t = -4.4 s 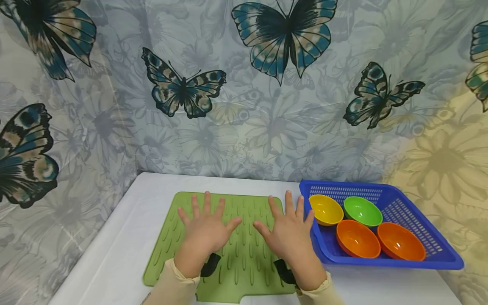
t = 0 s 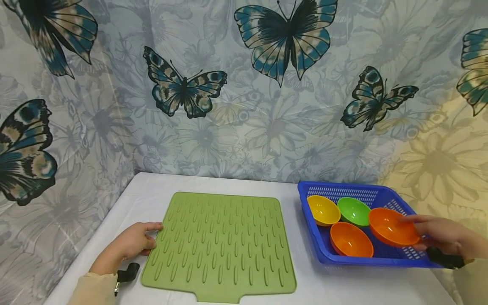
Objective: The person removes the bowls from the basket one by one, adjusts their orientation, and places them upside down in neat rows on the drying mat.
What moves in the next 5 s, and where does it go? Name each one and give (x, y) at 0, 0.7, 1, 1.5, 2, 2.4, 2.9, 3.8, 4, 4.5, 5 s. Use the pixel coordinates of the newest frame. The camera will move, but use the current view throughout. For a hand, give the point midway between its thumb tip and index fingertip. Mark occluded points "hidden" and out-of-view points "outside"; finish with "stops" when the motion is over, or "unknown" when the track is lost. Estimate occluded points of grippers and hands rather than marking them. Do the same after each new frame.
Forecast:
orange plastic bowl: (393, 228) (356, 208) (336, 206) (303, 210) (278, 213) (261, 215) (254, 217) (248, 214) (245, 211) (241, 208) (244, 206)
left hand: (164, 237) (163, 237) (163, 237) (168, 234) (221, 210) (244, 211) (245, 212) (242, 208) (241, 207) (237, 207) (242, 220)
right hand: (410, 230) (374, 207) (353, 205) (322, 208) (297, 209) (282, 211) (274, 214) (271, 206) (281, 194) stops

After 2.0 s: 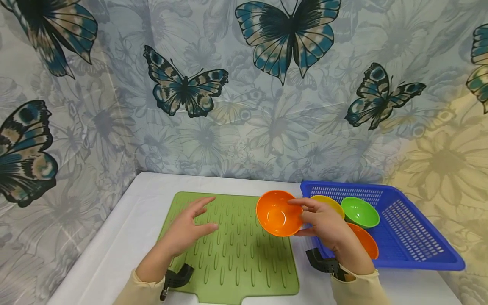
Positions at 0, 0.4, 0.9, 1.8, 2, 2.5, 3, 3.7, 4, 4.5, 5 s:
orange plastic bowl: (280, 213) (263, 216) (256, 218) (249, 215) (246, 212) (242, 208) (245, 207) (251, 224) (254, 228) (257, 232) (257, 231)
left hand: (223, 211) (245, 212) (247, 213) (244, 209) (243, 208) (239, 207) (244, 221) (244, 242) (248, 248) (253, 252) (264, 241)
right hand: (300, 210) (284, 212) (276, 215) (273, 207) (284, 195) (288, 190) (285, 192) (273, 206) (271, 210) (271, 216) (272, 214)

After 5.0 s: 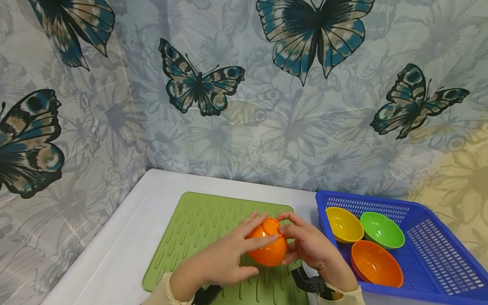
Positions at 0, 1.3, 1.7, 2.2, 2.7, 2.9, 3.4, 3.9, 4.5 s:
orange plastic bowl: (266, 242) (238, 223) (208, 207) (197, 205) stops
left hand: (274, 255) (238, 218) (208, 202) (198, 201) (196, 201) (195, 202) stops
right hand: (284, 225) (250, 219) (219, 204) (208, 200) (206, 202) (206, 203) (207, 204) (207, 204) (271, 183)

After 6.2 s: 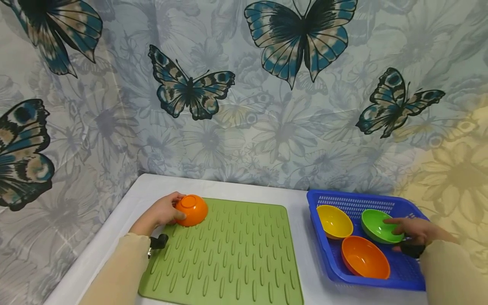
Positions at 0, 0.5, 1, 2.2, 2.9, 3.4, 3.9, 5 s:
green plastic bowl: hidden hidden hidden (319, 213) (288, 220) (267, 223) (260, 226) (255, 225)
left hand: (192, 209) (192, 210) (192, 210) (192, 209) (209, 202) (248, 218) (251, 227) (248, 222)

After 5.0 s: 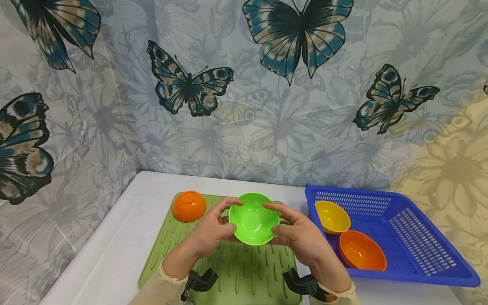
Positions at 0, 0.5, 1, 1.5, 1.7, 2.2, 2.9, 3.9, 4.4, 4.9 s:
green plastic bowl: (254, 219) (249, 216) (252, 210) (258, 221) (260, 226) (261, 232) (264, 225) (265, 216) (270, 215) (271, 215)
left hand: (247, 217) (247, 216) (254, 228) (256, 244) (258, 250) (258, 259) (268, 243) (268, 212) (274, 210) (276, 211)
right hand: (275, 216) (287, 203) (292, 198) (287, 203) (283, 208) (281, 216) (283, 211) (277, 213) (282, 211) (283, 214)

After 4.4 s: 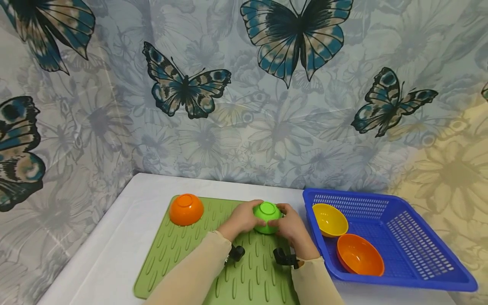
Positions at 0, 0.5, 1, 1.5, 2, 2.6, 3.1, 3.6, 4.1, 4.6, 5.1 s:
orange plastic bowl: (360, 256) (360, 256) (360, 256) (360, 256) (360, 256) (360, 256) (361, 256) (374, 247) (377, 234) (378, 227) (379, 218)
right hand: (279, 214) (281, 217) (281, 217) (281, 217) (290, 204) (367, 225) (372, 248) (387, 242) (393, 236) unknown

